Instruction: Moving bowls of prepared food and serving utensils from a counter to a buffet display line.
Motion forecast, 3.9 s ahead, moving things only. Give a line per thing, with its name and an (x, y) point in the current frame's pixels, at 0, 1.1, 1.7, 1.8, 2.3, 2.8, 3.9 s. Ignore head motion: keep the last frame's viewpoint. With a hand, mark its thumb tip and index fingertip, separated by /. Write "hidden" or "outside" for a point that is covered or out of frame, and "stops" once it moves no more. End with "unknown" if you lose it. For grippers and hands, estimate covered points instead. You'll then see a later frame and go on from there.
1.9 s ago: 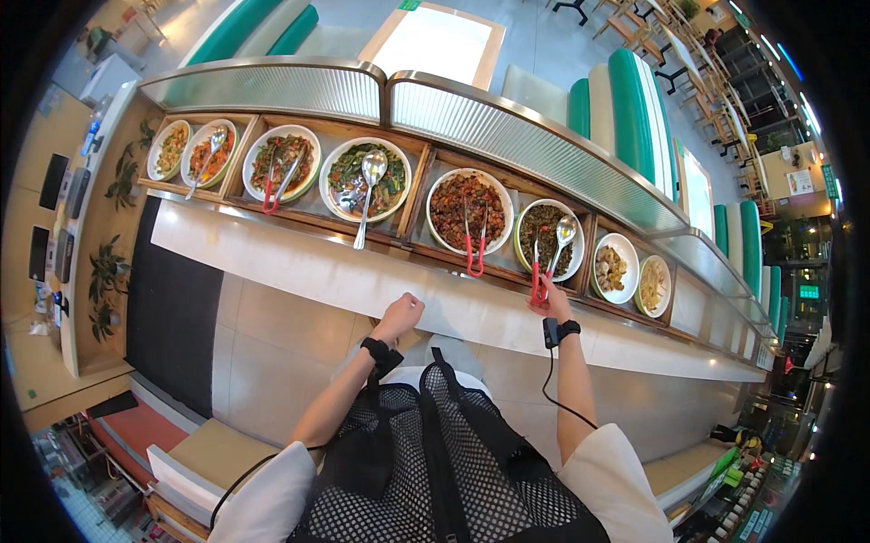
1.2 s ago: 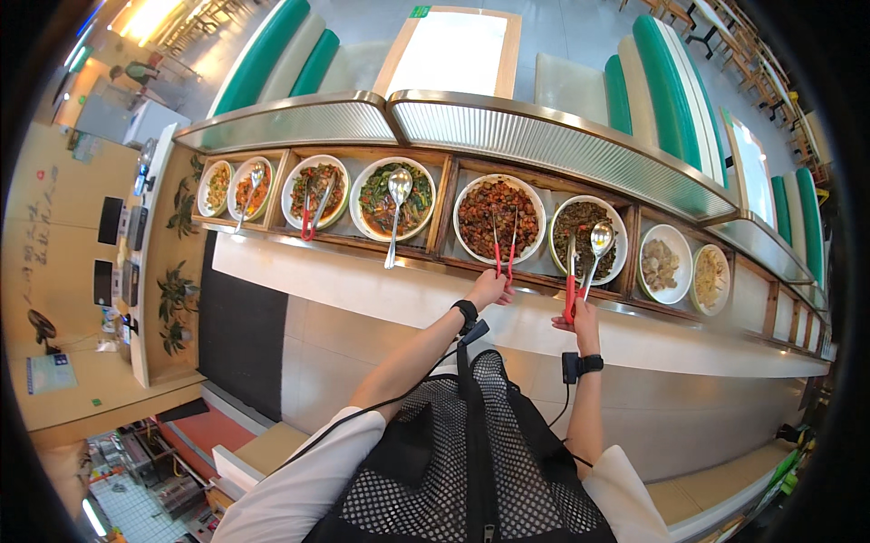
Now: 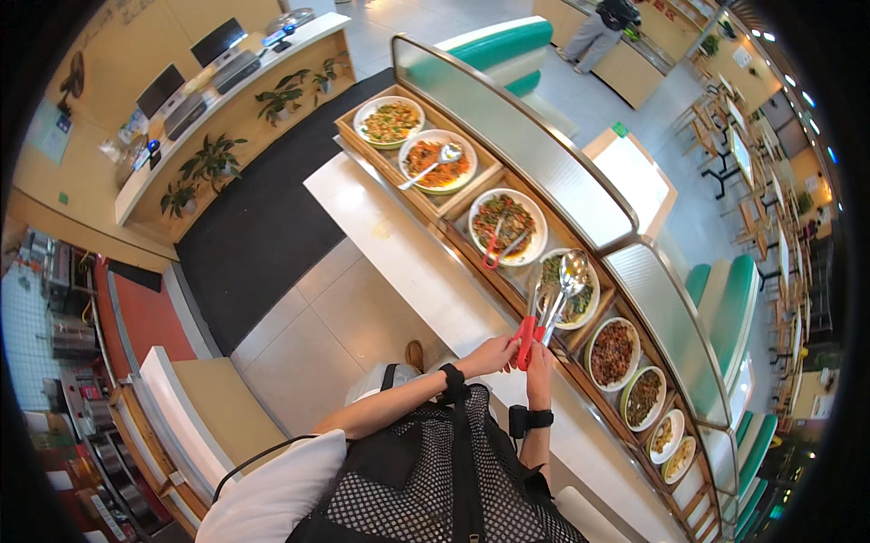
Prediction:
red-handled tongs and metal spoon bunch: (559, 299) (442, 141) (444, 130) stops
red-handled metal tongs: (529, 327) (421, 157) (420, 132) stops
left hand: (520, 337)/(518, 347) (420, 184)/(424, 199) (403, 190)/(408, 200) (388, 191)/(393, 200) (405, 237)/(406, 246) (462, 313)/(458, 320) (558, 335)/(554, 345)
right hand: (536, 334)/(523, 341) (441, 184)/(430, 196) (447, 200)/(437, 213) (444, 211)/(436, 222) (431, 371)/(423, 368) (432, 418)/(424, 410) (554, 345)/(542, 343)

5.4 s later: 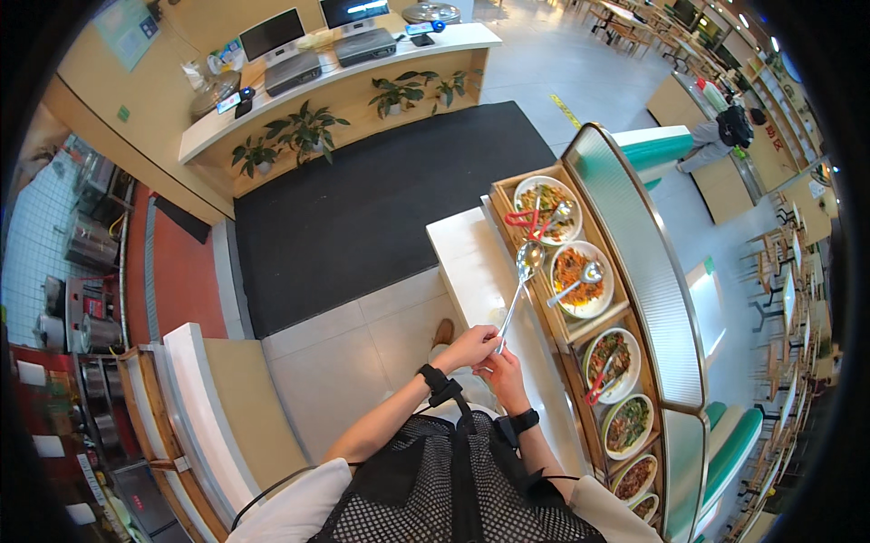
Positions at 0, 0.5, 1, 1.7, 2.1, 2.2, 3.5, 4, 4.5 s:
long metal serving spoon: (518, 291) (525, 211) (534, 193) (541, 200) stops
red-handled metal tongs: (602, 380) (602, 380) (602, 380) (602, 380) (602, 380) (602, 380) (608, 357) (617, 383) (551, 340)
left hand: (502, 334)/(499, 339) (493, 267)/(491, 275) (502, 242)/(499, 253) (448, 237)/(444, 247) (464, 267)/(459, 275) (470, 291)/(465, 298) (568, 370)/(560, 382) (561, 385)/(556, 396) (509, 350)/(508, 362)
right hand: (495, 345)/(485, 340) (489, 276)/(479, 274) (498, 248)/(487, 247) (488, 320)/(479, 312) (474, 385)/(468, 375) (472, 409)/(467, 398) (560, 408)/(549, 402) (574, 386)/(561, 383) (517, 350)/(507, 352)

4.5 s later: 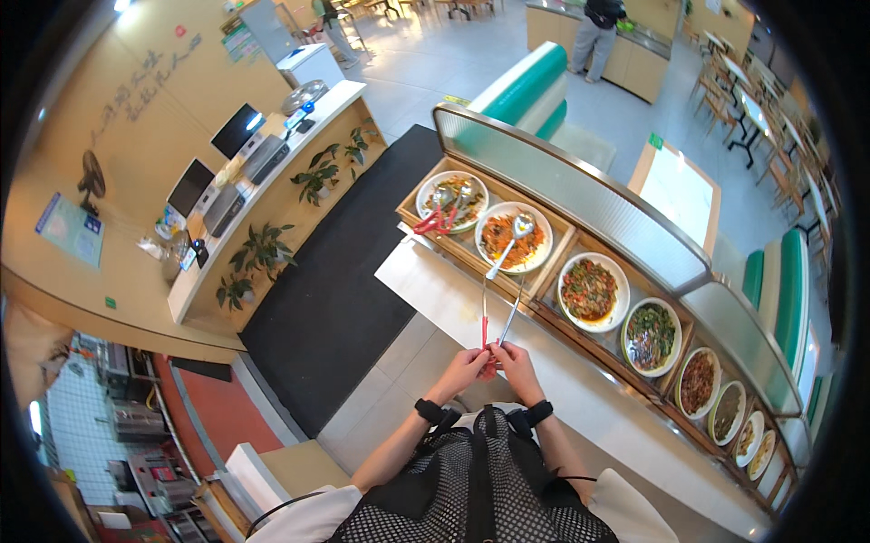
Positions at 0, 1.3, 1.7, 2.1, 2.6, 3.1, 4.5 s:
red-handled metal tongs: (496, 323) (432, 208) (445, 204) (435, 205) stops
long metal serving spoon: (511, 243) (511, 243) (511, 243) (511, 243) (511, 243) (523, 235) (462, 205)
left hand: (488, 346)/(496, 356) (431, 255)/(439, 271) (439, 254)/(446, 268) (436, 293)/(437, 304) (477, 313)/(475, 324) (496, 293)/(500, 304) (435, 258)/(438, 271)
right hand: (495, 342)/(490, 348) (437, 253)/(436, 263) (455, 261)/(454, 265) (458, 298)/(461, 297) (503, 327)/(497, 329) (494, 299)/(487, 296) (496, 309)/(490, 314)

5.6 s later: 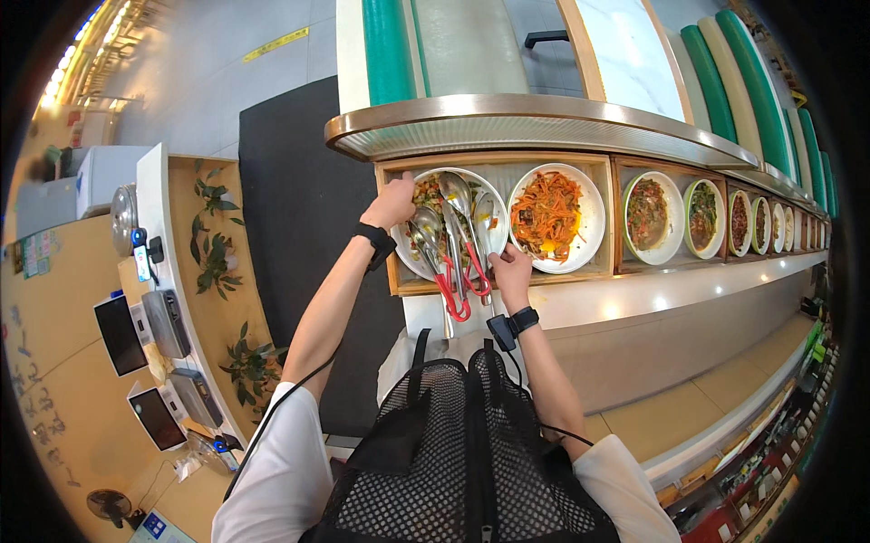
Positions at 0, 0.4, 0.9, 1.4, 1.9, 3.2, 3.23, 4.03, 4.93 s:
white bowl of mixed chopped vegetables: (450, 225) (451, 217) (453, 225) (433, 255) (432, 260) (450, 235) stops
white bowl of shredded carrots: (556, 217) (556, 217) (556, 217) (556, 217) (556, 217) (556, 217) (556, 217) (556, 150) (538, 268)
left hand: (407, 194)/(408, 177) (411, 174)/(413, 166) (402, 183)/(404, 178) (375, 238)/(380, 230) (391, 242)/(393, 238) (434, 190)/(433, 187) (445, 179)/(442, 175) (490, 160)/(478, 147) (507, 292)/(498, 280)
right hand: (493, 248)/(495, 246) (502, 240)/(499, 235) (508, 241)/(507, 243) (491, 259)/(490, 262) (475, 264)/(479, 268) (589, 197)/(583, 191) (590, 189)/(585, 183) (581, 169)/(584, 155) (570, 276)/(572, 260)

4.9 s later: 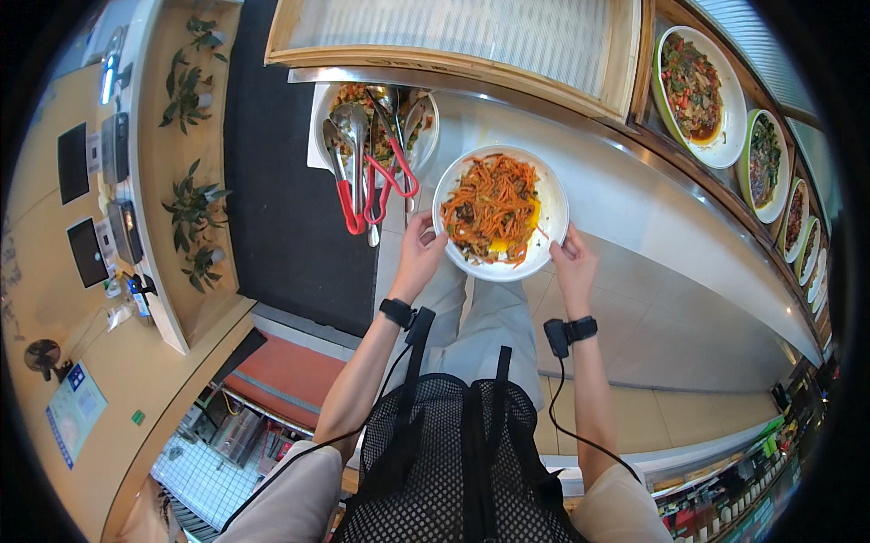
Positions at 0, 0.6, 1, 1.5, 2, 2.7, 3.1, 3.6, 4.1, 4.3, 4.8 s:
white bowl of shredded carrots: (500, 213) (505, 163) stops
white bowl of green and red pepper stir-fry: (700, 95) (700, 95) (700, 95) (700, 95) (691, 104) (699, 122) (667, 228) (592, 244) (593, 212) (590, 198) (563, 180)
left hand: (446, 235)/(440, 214) (454, 178)/(445, 163) (475, 205)/(467, 196) (675, 126)/(669, 104) (675, 119)/(658, 95) (692, 157)/(672, 120) (645, 288)/(629, 261) (571, 287)/(554, 270) (575, 249)/(559, 230) (573, 243)/(553, 224) (684, 249)/(680, 228)
right hand: (554, 241)/(565, 220) (562, 183)/(573, 166) (602, 231)/(600, 217) (738, 211)/(733, 195) (722, 159)/(717, 155) (741, 194)/(737, 180) (705, 291)/(710, 270) (634, 286)/(634, 274) (634, 259)/(635, 245) (639, 251)/(637, 237) (758, 270)/(755, 256)

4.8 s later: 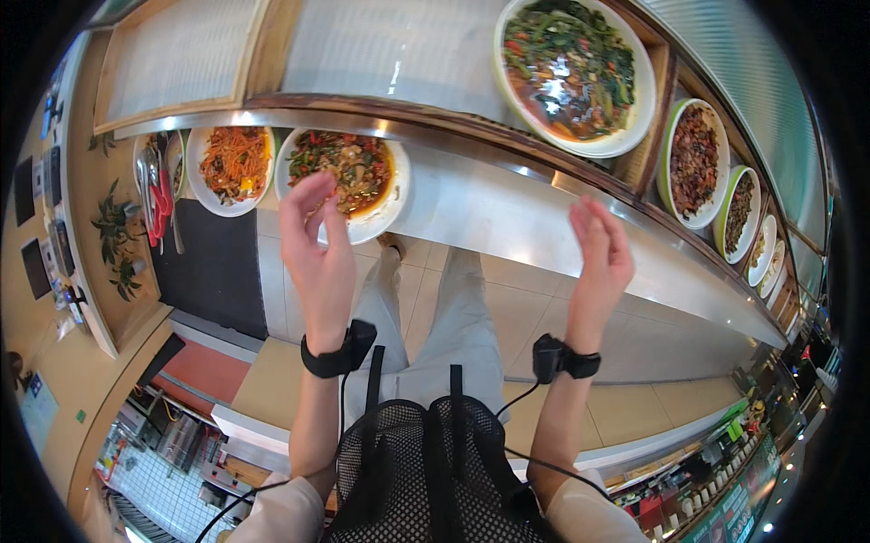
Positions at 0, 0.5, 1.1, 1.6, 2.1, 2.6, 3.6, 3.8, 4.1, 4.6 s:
white bowl of leafy greens in sauce: (574, 72) (581, 78) (589, 90) (573, 186) (480, 258) (476, 224) (498, 209) stops
left hand: (342, 200)/(327, 172) (509, 51)/(497, 31) (516, 80)/(495, 47) (495, 237)/(477, 197) (430, 290)/(417, 269) (430, 256)/(415, 235) (619, 280)/(621, 262) (689, 221)/(691, 203) (683, 190)/(674, 171) (680, 187)/(666, 158)
right hand: (598, 222)/(593, 201) (621, 148)/(620, 134) (645, 169)/(655, 145) (629, 262)/(645, 227) (530, 287)/(545, 258) (525, 253)/(539, 226) (723, 282)/(723, 270) (723, 232)/(722, 223) (711, 209)/(708, 200) (717, 211)/(716, 194)

